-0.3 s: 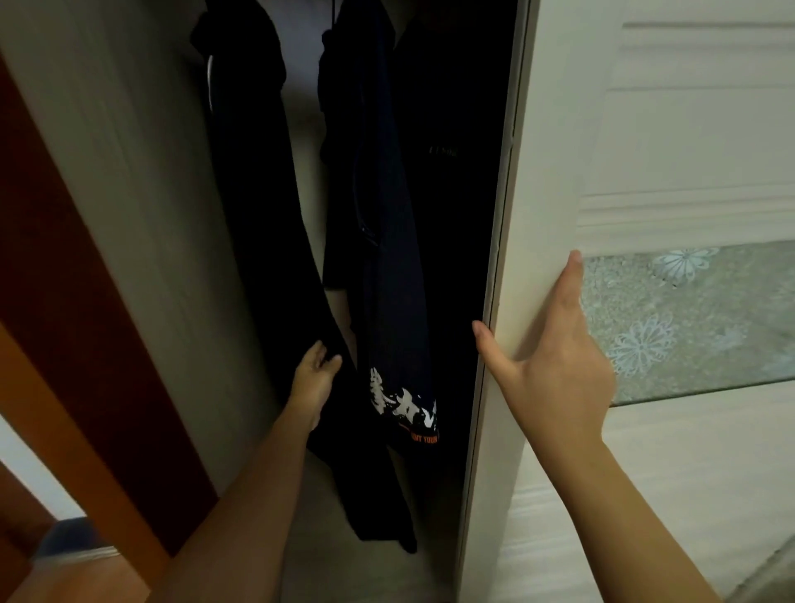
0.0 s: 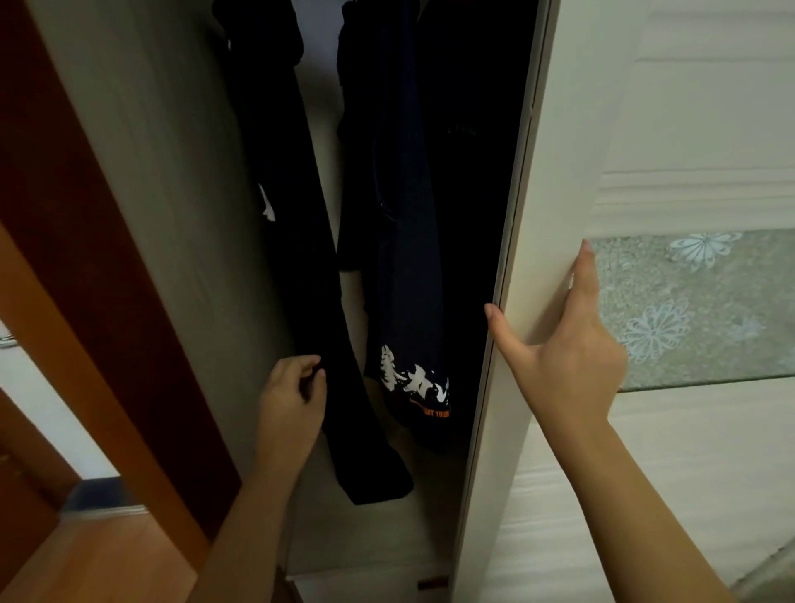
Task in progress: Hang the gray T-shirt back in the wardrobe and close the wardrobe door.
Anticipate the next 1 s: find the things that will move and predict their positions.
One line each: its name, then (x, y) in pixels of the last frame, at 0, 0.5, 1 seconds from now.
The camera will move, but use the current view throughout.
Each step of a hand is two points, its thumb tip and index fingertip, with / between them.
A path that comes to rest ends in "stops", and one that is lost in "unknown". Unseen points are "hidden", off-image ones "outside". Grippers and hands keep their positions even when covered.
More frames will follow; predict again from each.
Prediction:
white sliding wardrobe door: (646, 298) (585, 299) (452, 300)
dark gray T-shirt: (304, 242) (274, 251) (274, 251)
left hand: (319, 371)/(319, 357) (225, 390)/(192, 356) (135, 370)/(26, 332)
right hand: (487, 300)/(584, 243) (445, 316)/(519, 254) (307, 332)/(360, 272)

